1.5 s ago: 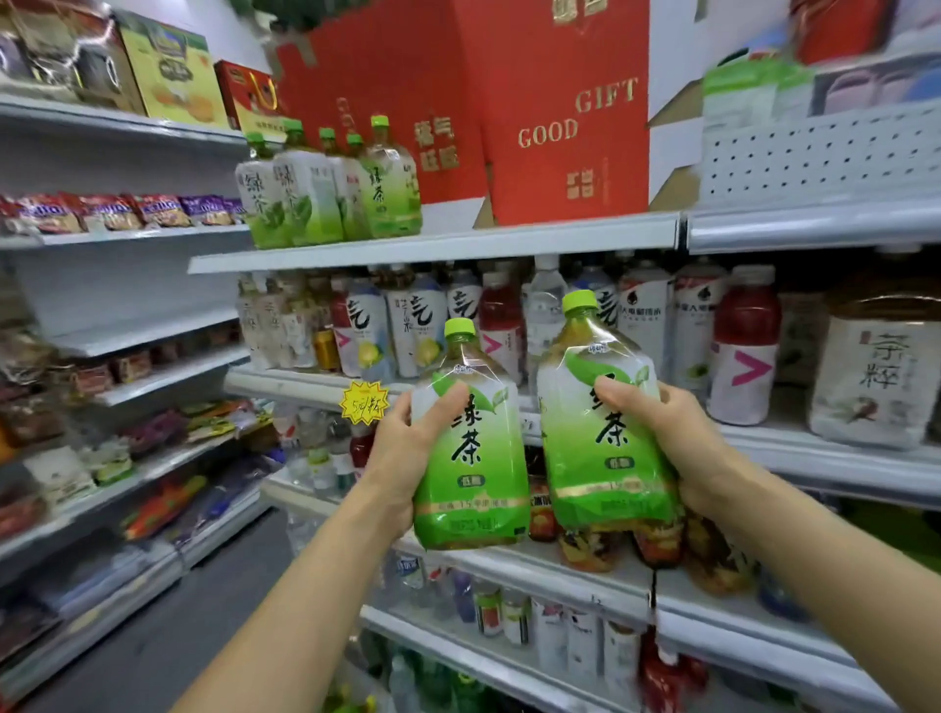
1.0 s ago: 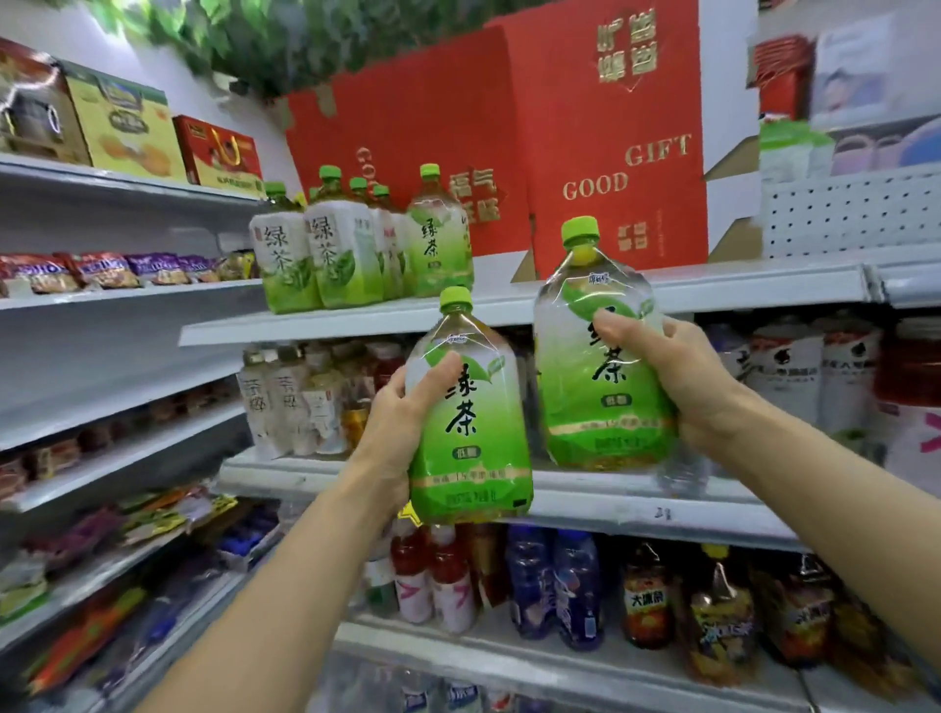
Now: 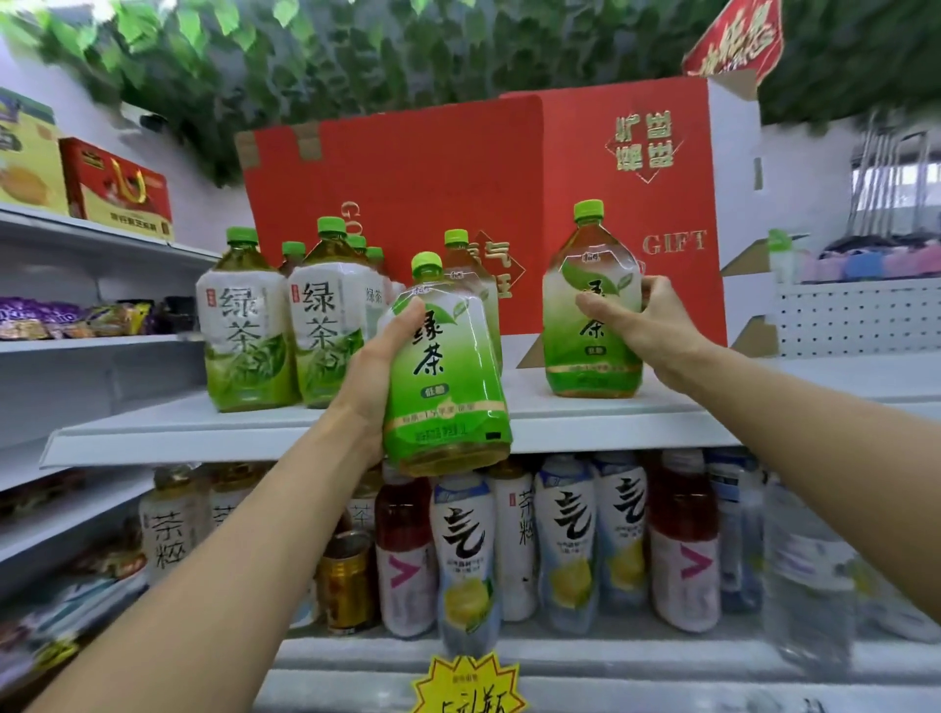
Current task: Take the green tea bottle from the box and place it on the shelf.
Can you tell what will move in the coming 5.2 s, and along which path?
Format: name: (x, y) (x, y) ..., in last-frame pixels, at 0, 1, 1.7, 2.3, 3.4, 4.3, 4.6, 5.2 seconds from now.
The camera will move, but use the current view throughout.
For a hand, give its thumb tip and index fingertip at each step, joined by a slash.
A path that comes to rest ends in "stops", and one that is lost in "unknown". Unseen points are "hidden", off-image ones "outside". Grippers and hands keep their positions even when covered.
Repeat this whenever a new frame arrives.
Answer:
green tea bottle with lime cap: (591, 309) (539, 316) stops
green tea bottle with lime cap: (441, 375) (446, 381) (509, 316) (655, 306) (619, 309) hidden hidden hidden
left hand: (432, 308)/(451, 327) (433, 314)/(458, 326) (472, 236)/(462, 258) (491, 343)/(423, 321) (506, 367)/(449, 327) outside unknown
right hand: (576, 299)/(617, 287) (536, 302)/(545, 319) (499, 337)/(523, 297) (636, 326)/(669, 300) (608, 370)/(639, 338) unknown

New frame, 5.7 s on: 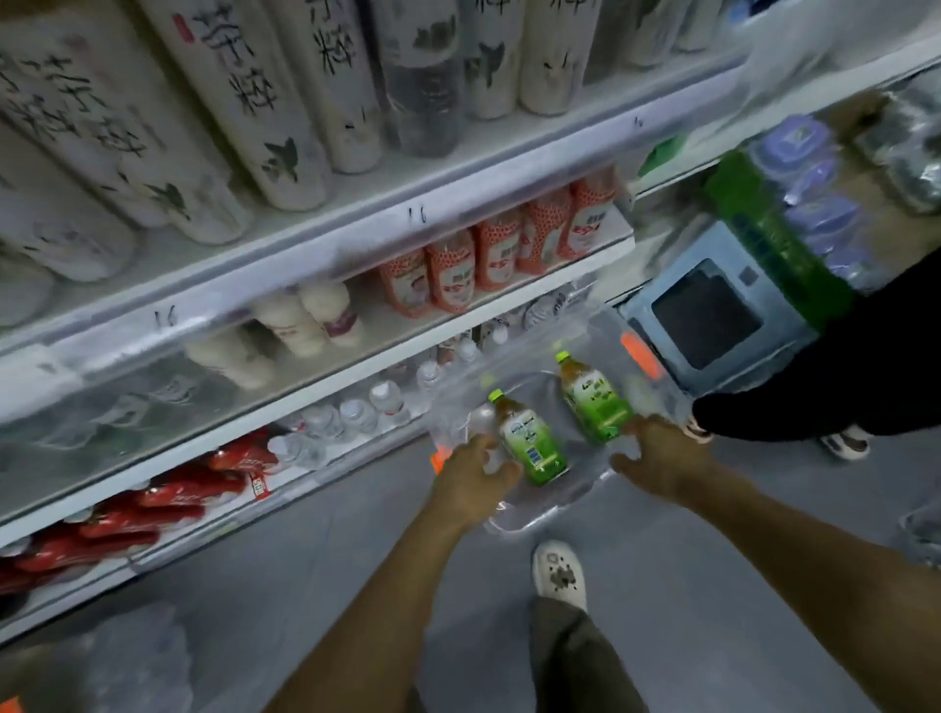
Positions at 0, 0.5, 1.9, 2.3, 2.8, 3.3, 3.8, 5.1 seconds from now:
green tea bottle with lime cap: (594, 400) (586, 384) (447, 562) hidden hidden hidden hidden hidden
green tea bottle with lime cap: (529, 440) (530, 428) (293, 650) hidden hidden hidden hidden hidden
left hand: (517, 464)/(496, 442) (562, 424)/(498, 414) (294, 683)/(242, 587) unknown
right hand: (612, 457)/(626, 435) (579, 408)/(617, 376) (442, 581)/(435, 535) unknown

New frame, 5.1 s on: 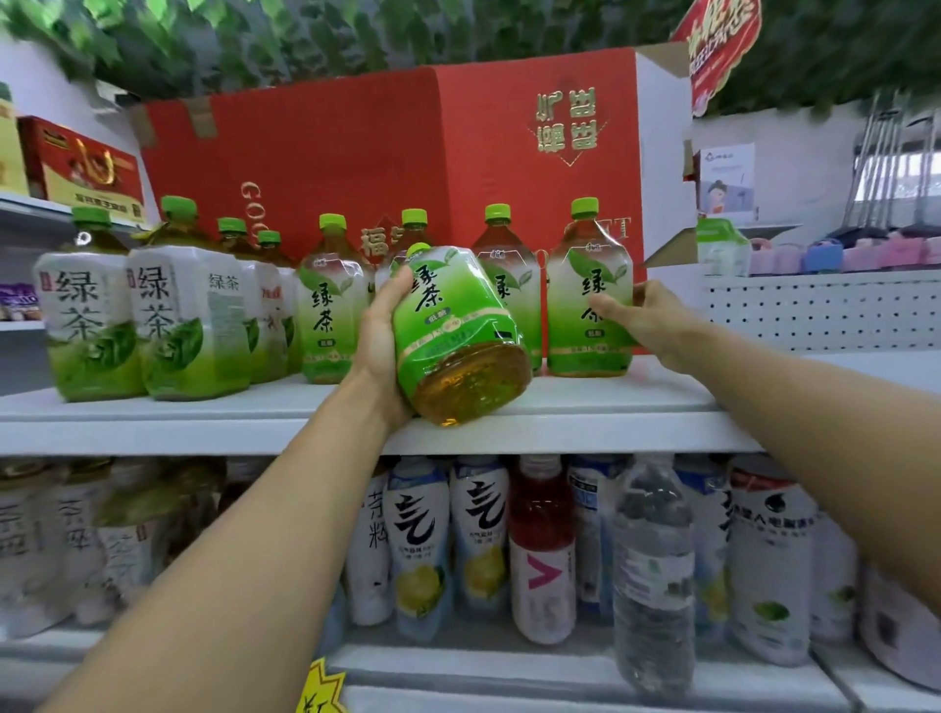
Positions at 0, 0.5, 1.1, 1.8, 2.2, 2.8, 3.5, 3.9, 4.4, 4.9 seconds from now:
green tea bottle with lime cap: (456, 331) (456, 333) (265, 318) (155, 310) (151, 310) outside stops
left hand: (417, 271)/(463, 283) (411, 274)/(466, 286) (277, 228)/(346, 260) (175, 285)/(257, 286) (176, 278)/(266, 284) (296, 571)/(277, 445) unknown
right hand: (585, 292)/(603, 300) (572, 311)/(610, 306) (334, 323)/(369, 326) (254, 323)/(337, 297) (281, 328)/(331, 318) (411, 574)/(475, 478) unknown

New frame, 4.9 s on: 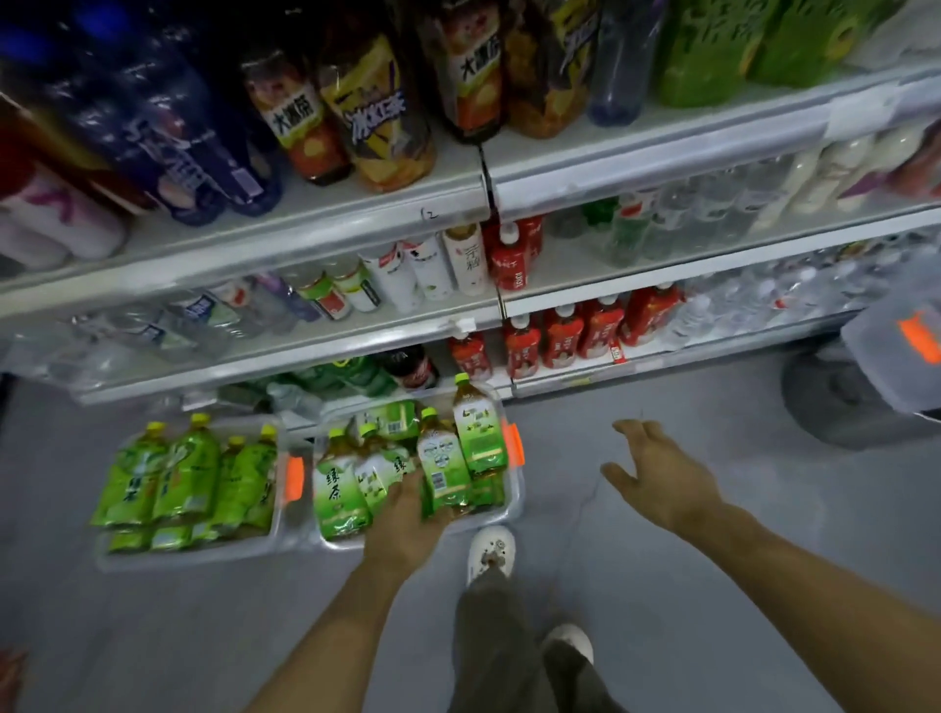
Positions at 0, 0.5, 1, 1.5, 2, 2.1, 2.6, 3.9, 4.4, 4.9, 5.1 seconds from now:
green tea bottle with lime cap: (443, 463) (443, 463) (433, 453) (435, 453) (431, 482) (422, 476) (353, 410) hidden hidden hidden hidden
green tea bottle with lime cap: (387, 470) (387, 470) (383, 470) (384, 466) (359, 487) (350, 486) (222, 444) hidden hidden hidden hidden
left hand: (449, 507)/(420, 470) (396, 498)/(352, 490) (405, 481)/(358, 495) (415, 473)/(362, 485) (382, 478)/(347, 491) (368, 486)/(334, 487) (246, 461)/(252, 435) unknown
right hand: (606, 460)/(618, 418) (474, 482)/(497, 455) (418, 496)/(466, 463) (421, 492)/(466, 469) (424, 488)/(470, 471) (406, 482)/(461, 467) (368, 456)/(377, 426) unknown

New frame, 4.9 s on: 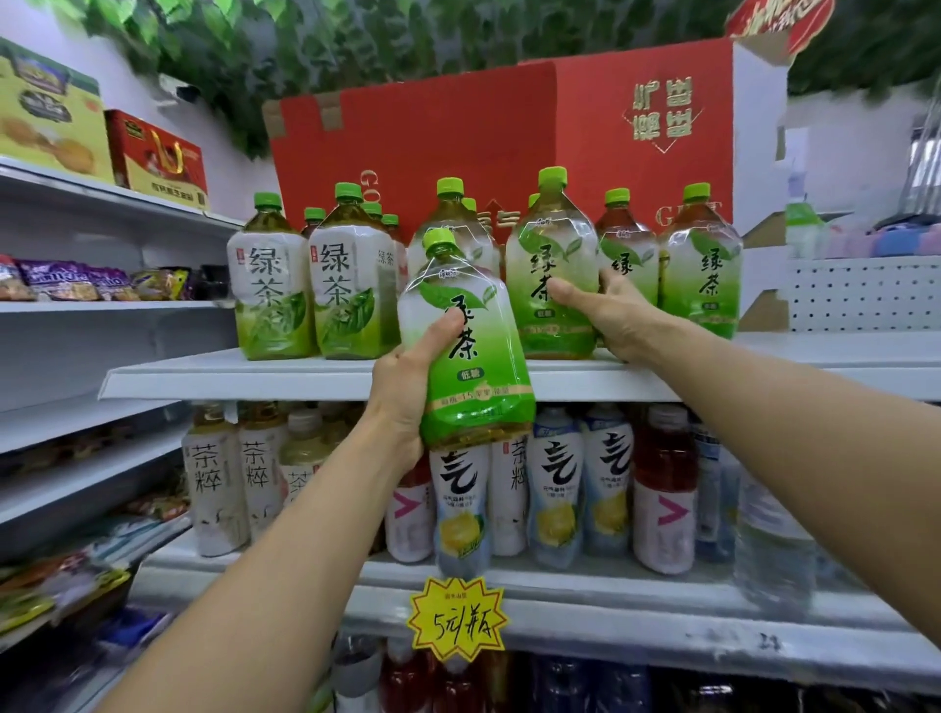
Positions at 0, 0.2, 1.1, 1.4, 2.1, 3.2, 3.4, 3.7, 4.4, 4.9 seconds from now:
green tea bottle with lime cap: (463, 345) (469, 349) (695, 268) (662, 269) stops
left hand: (471, 320)/(473, 334) (482, 330)/(471, 335) (610, 325)/(528, 237) (606, 324)/(527, 238) (641, 369)/(571, 319) outside outside outside outside outside
right hand: (525, 281)/(576, 274) (513, 294)/(577, 259) (665, 277)/(701, 261) (649, 282)/(679, 273) (690, 368)/(707, 307) outside outside outside outside outside

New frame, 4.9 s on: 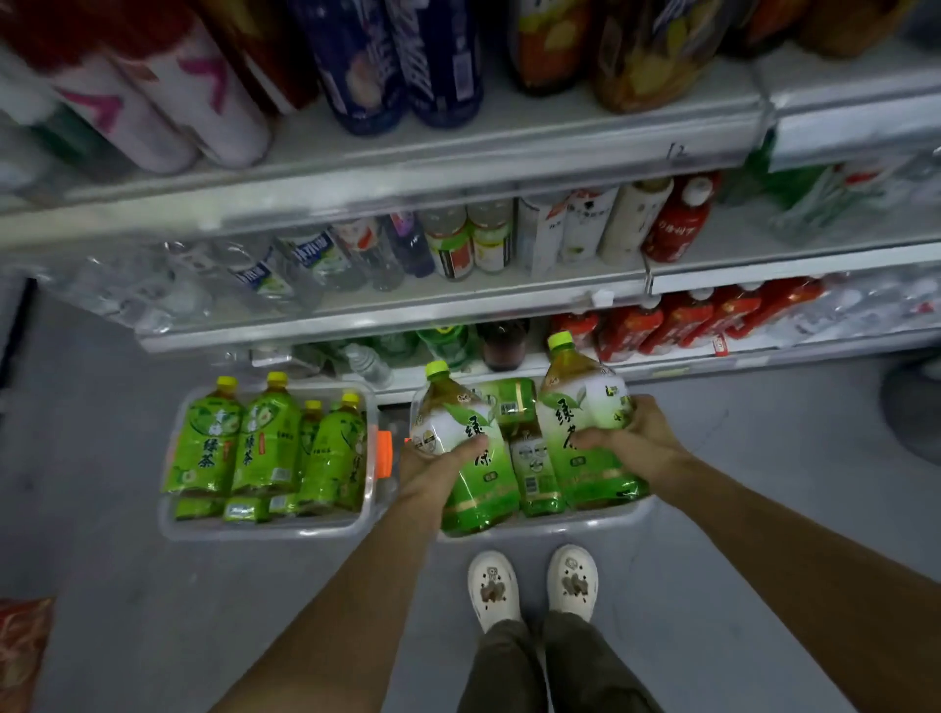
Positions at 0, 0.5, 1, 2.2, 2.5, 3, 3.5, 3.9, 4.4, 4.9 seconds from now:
green tea bottle with lime cap: (588, 426) (635, 240) hidden hidden hidden hidden hidden hidden hidden hidden
green tea bottle with lime cap: (463, 453) (323, 296) hidden hidden hidden hidden hidden hidden hidden hidden
left hand: (497, 426)/(440, 434) (345, 193)/(330, 219) unknown
right hand: (565, 441)/(611, 407) (654, 260)/(647, 189) unknown

